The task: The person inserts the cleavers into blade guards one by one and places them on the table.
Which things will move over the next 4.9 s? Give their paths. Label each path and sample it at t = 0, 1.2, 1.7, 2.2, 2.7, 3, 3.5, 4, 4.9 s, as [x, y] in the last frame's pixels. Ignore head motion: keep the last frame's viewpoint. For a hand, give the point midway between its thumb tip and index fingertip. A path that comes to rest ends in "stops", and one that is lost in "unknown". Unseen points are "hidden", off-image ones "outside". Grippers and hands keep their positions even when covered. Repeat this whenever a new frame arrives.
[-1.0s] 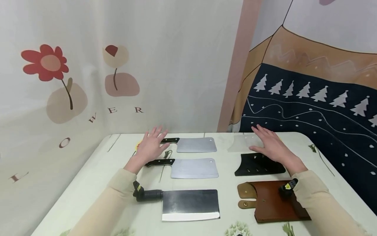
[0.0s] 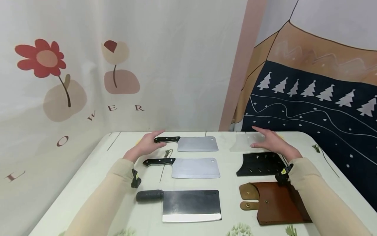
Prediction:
right hand: [247, 136] [243, 142] [244, 143] [244, 143] [243, 142] [243, 142] [241, 144] [237, 148] [237, 146]

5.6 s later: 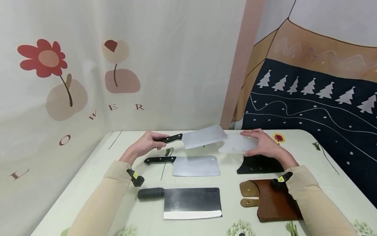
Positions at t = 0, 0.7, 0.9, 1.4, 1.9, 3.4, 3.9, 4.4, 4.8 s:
silver cleaver with black riveted handle: [197, 138] [197, 146] [197, 148] [202, 148] [207, 147] [220, 147] stops
translucent white blade guard: [240, 144] [242, 145] [243, 148] [239, 151] [239, 148] [230, 148] stops
left hand: [162, 141] [162, 146] [162, 147] [169, 144] [174, 141] [186, 142] stops
right hand: [238, 143] [240, 145] [240, 147] [237, 149] [237, 147] [229, 147] stops

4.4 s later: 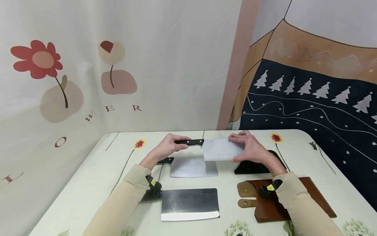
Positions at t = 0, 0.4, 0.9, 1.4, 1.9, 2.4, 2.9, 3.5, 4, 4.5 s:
silver cleaver with black riveted handle: [217, 148] [218, 146] [217, 142] stops
translucent white blade guard: [227, 149] [226, 147] [226, 143] stops
left hand: [184, 143] [186, 142] [185, 138] [178, 137] [178, 139] [180, 139] [178, 139] [163, 137] [155, 151] [148, 159]
right hand: [225, 148] [224, 147] [224, 141] [221, 139] [218, 141] [218, 142] [217, 142] [225, 143] [245, 155] [253, 162]

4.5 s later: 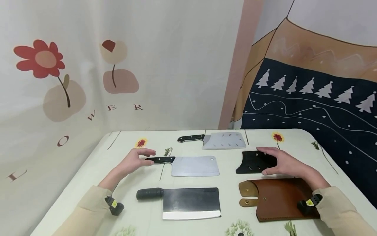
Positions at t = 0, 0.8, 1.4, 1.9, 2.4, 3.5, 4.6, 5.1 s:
silver cleaver with black riveted handle: [187, 166] [187, 166] [188, 166] [187, 166] [187, 166] [189, 150] [193, 149] [192, 148]
black slotted blade guard: [260, 162] [261, 162] [262, 163] [263, 161] [257, 160] [248, 159] [241, 160] [241, 160]
left hand: [149, 158] [153, 161] [154, 162] [153, 161] [153, 161] [153, 152] [157, 150] [156, 150]
right hand: [254, 162] [255, 163] [254, 163] [257, 161] [253, 161] [245, 158] [237, 159] [238, 159]

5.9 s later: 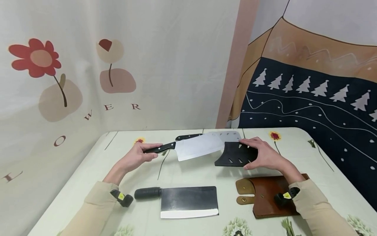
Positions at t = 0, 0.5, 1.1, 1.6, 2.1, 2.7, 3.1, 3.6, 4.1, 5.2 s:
silver cleaver with black riveted handle: [191, 147] [191, 148] [194, 159] [196, 167] [199, 160] [200, 159] [198, 162] [205, 159] [210, 158] [213, 161]
black slotted blade guard: [239, 154] [240, 155] [242, 158] [242, 167] [241, 159] [239, 157] [236, 161] [232, 159] [230, 157] [228, 161]
left hand: [154, 151] [154, 153] [157, 158] [159, 160] [162, 154] [162, 155] [161, 158] [169, 156] [174, 156] [176, 158]
right hand: [236, 154] [237, 155] [240, 157] [240, 164] [240, 158] [238, 156] [233, 159] [230, 157] [229, 156] [227, 160]

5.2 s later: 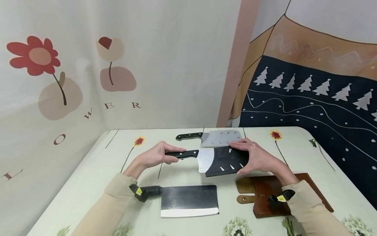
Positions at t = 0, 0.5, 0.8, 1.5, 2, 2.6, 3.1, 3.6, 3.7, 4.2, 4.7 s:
left hand: [177, 157] [181, 155] [184, 155] [183, 157] [178, 157] [177, 158] [175, 155] [159, 158] [156, 161] [152, 182] [148, 191]
right hand: [227, 159] [226, 158] [226, 157] [224, 160] [224, 160] [224, 160] [230, 159] [248, 162] [252, 165] [269, 184] [273, 195]

